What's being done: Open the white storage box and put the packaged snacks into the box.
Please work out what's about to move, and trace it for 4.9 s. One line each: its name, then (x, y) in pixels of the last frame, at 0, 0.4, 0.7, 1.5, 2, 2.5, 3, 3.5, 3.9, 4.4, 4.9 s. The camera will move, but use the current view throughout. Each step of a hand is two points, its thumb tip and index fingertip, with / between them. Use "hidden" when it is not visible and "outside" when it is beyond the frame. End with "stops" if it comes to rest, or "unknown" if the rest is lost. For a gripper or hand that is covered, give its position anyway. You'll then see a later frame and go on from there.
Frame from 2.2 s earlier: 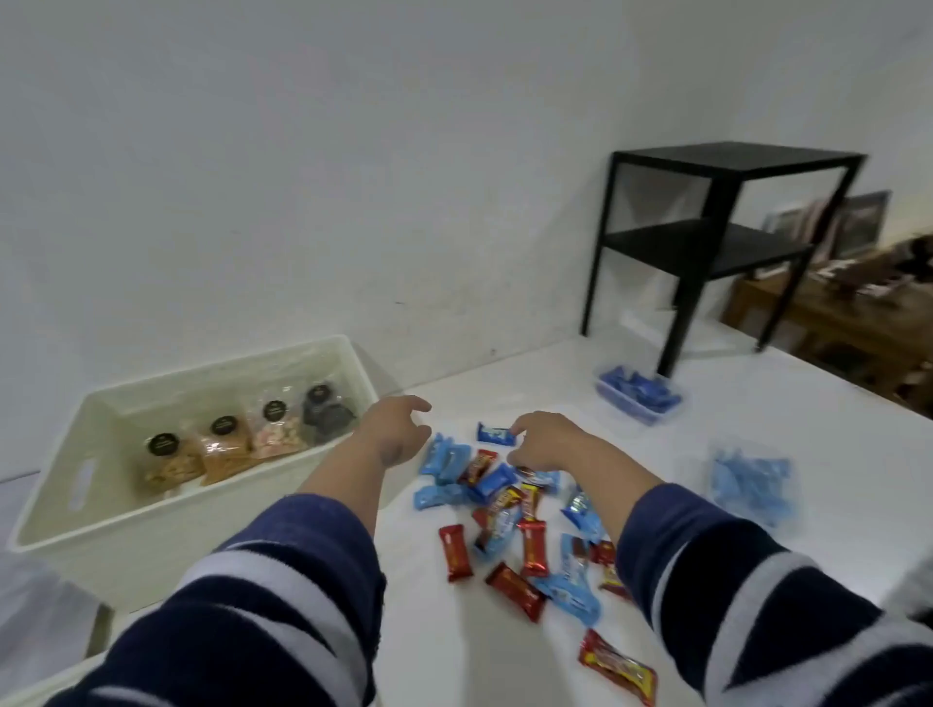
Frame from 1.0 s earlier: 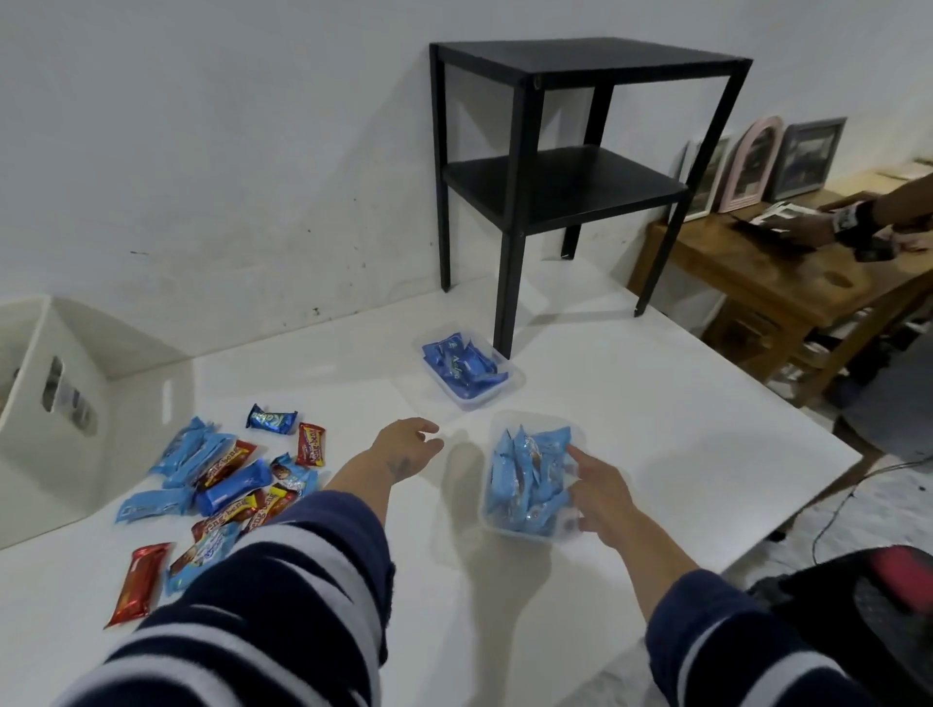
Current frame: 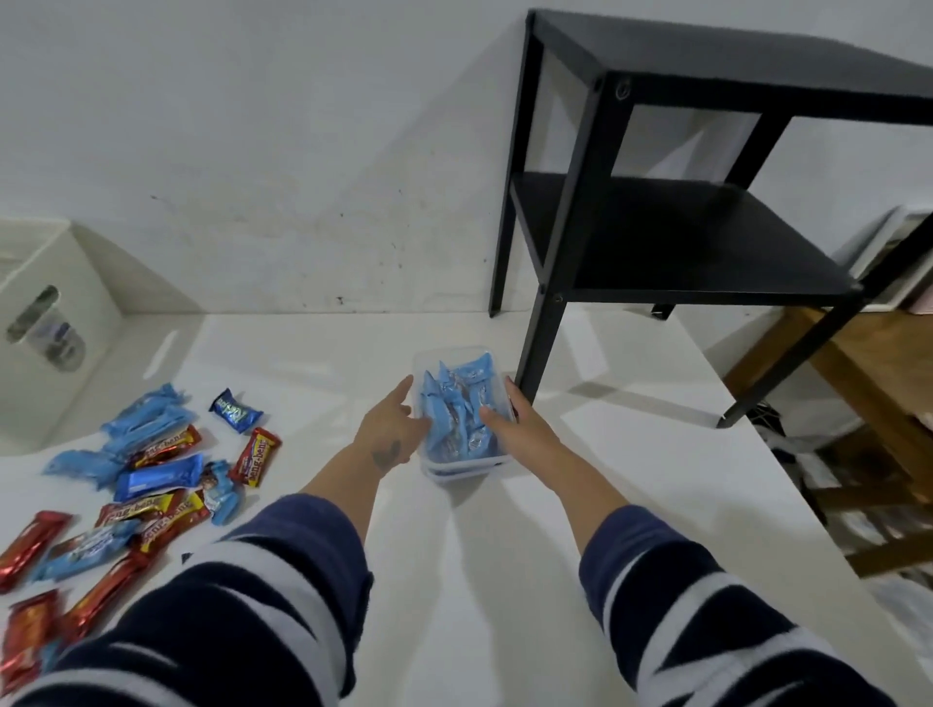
clear tub of light blue snacks: (461, 408) (443, 405) (352, 394) outside outside outside outside outside outside stops
clear tub of dark blue snacks: (464, 466) (450, 460) (367, 447) outside outside outside hidden hidden hidden hidden hidden
left hand: (429, 417)/(404, 376) (415, 412)/(386, 381) (312, 399)/(283, 364) outside outside outside outside outside outside/(13, 308) (21, 531)/(73, 470) (69, 705)/(60, 615)
right hand: (479, 403)/(504, 374) (462, 409)/(486, 367) (374, 390)/(406, 339) outside outside outside outside outside outside/(52, 345) (62, 592)/(155, 512) (116, 664)/(163, 568)

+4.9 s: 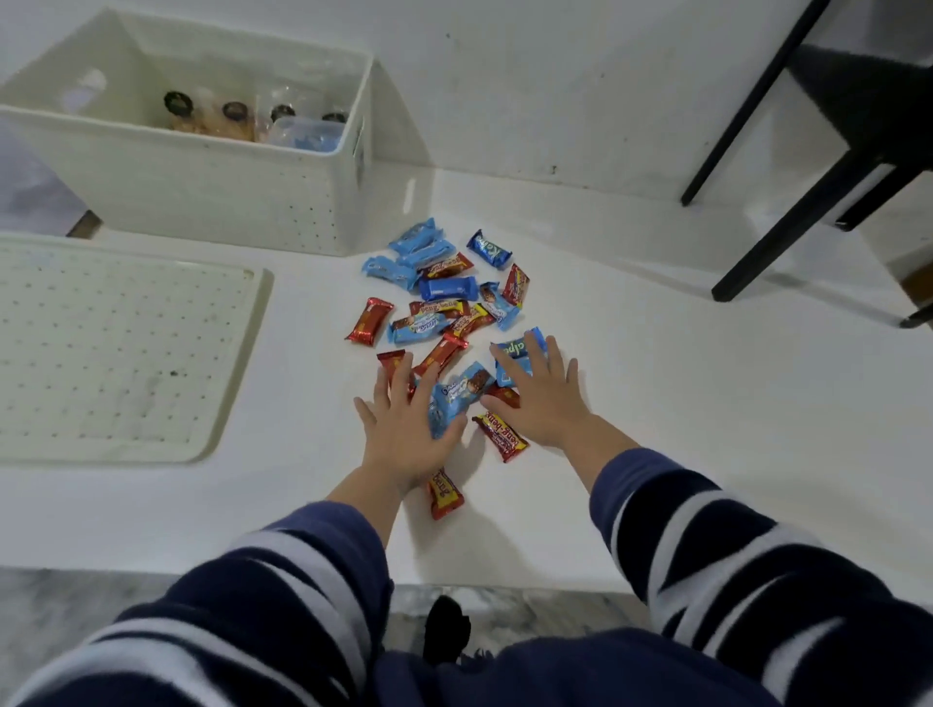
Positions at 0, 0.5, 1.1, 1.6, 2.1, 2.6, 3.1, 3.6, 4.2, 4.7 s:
handful of blue and red snack bars: (411, 357) (404, 361) (405, 345) (394, 359) (375, 344) (250, 191) outside (156, 140) (174, 145) (174, 145)
handful of blue and red snack bars: (496, 376) (490, 365) (470, 339) (476, 343) (480, 330) (394, 175) (191, 33) (191, 150) (206, 148) (206, 148)
left hand: (467, 410)/(437, 357) (455, 404)/(424, 336) (433, 347)/(423, 324) (400, 365)/(403, 332) (383, 348)/(378, 317) (252, 204)/(244, 169) (92, 1)/outside (153, 135)/(164, 118) (208, 83)/(215, 77) (396, 139)/(397, 128)
right hand: (479, 396)/(491, 343) (465, 390)/(472, 331) (452, 347)/(454, 314) (461, 350)/(460, 320) (471, 329)/(467, 298) (391, 185)/(371, 144) (189, 38)/outside (161, 156)/(170, 132) (212, 76)/(224, 66) (433, 155)/(443, 139)

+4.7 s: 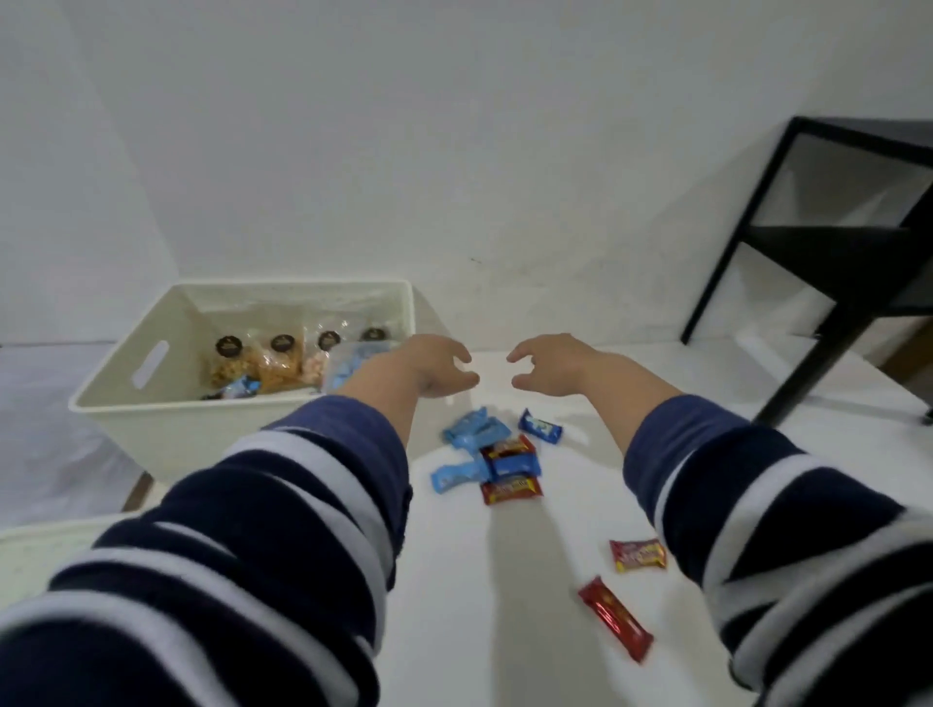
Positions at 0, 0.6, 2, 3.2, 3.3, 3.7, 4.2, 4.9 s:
handful of light blue and brown snack bars: (472, 445) (472, 445) (485, 466) (305, 364) (257, 336) (204, 351) (214, 368) hidden
handful of dark blue and red snack bars: (515, 464) (515, 464) (523, 468) (437, 343) (387, 325) (253, 354) (254, 385) hidden
left hand: (478, 373)/(467, 356) (549, 533)/(527, 485) (509, 495)/(494, 457) (325, 383)/(316, 345) (273, 352)/(264, 316) (213, 352)/(219, 337) (208, 355)/(217, 341) (16, 616)/(34, 571)
right hand: (512, 380)/(509, 358) (579, 562)/(587, 507) (514, 484)/(523, 456) (453, 351)/(437, 336) (402, 332)/(386, 315) (261, 358)/(256, 347) (243, 374)/(254, 355) (248, 598)/(257, 549)

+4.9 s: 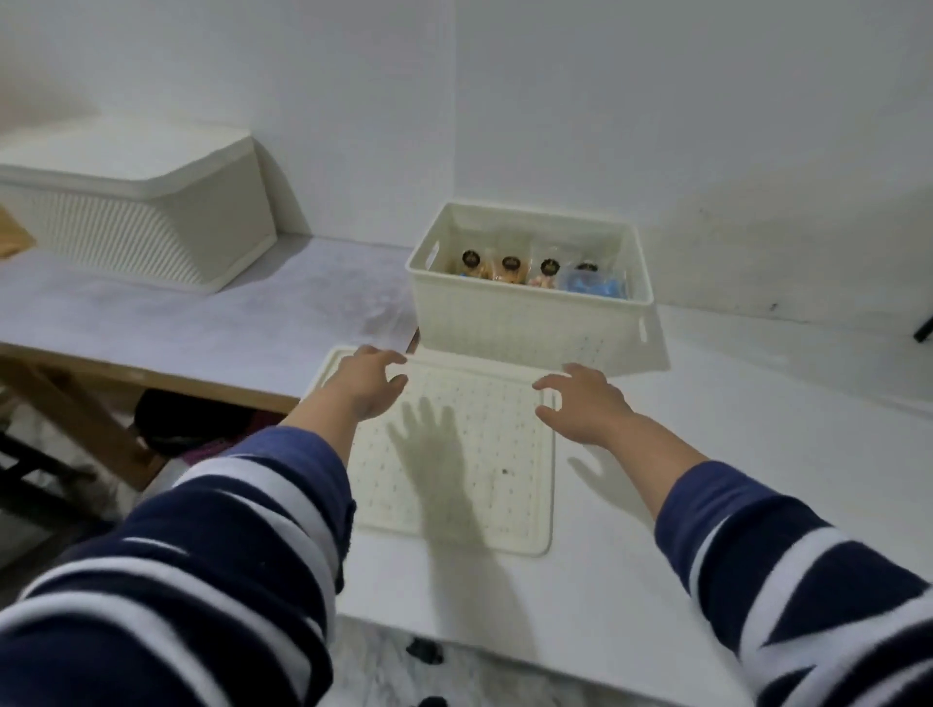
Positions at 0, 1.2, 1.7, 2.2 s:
white perforated box lid: (434, 449) (464, 323) (526, 266) (532, 290)
left hand: (403, 374)/(401, 357) (326, 385)/(297, 319) (429, 276)/(405, 242) (457, 263)/(433, 240)
right hand: (537, 406)/(533, 382) (515, 392)/(565, 334) (583, 260)/(629, 234) (594, 264)/(633, 257)

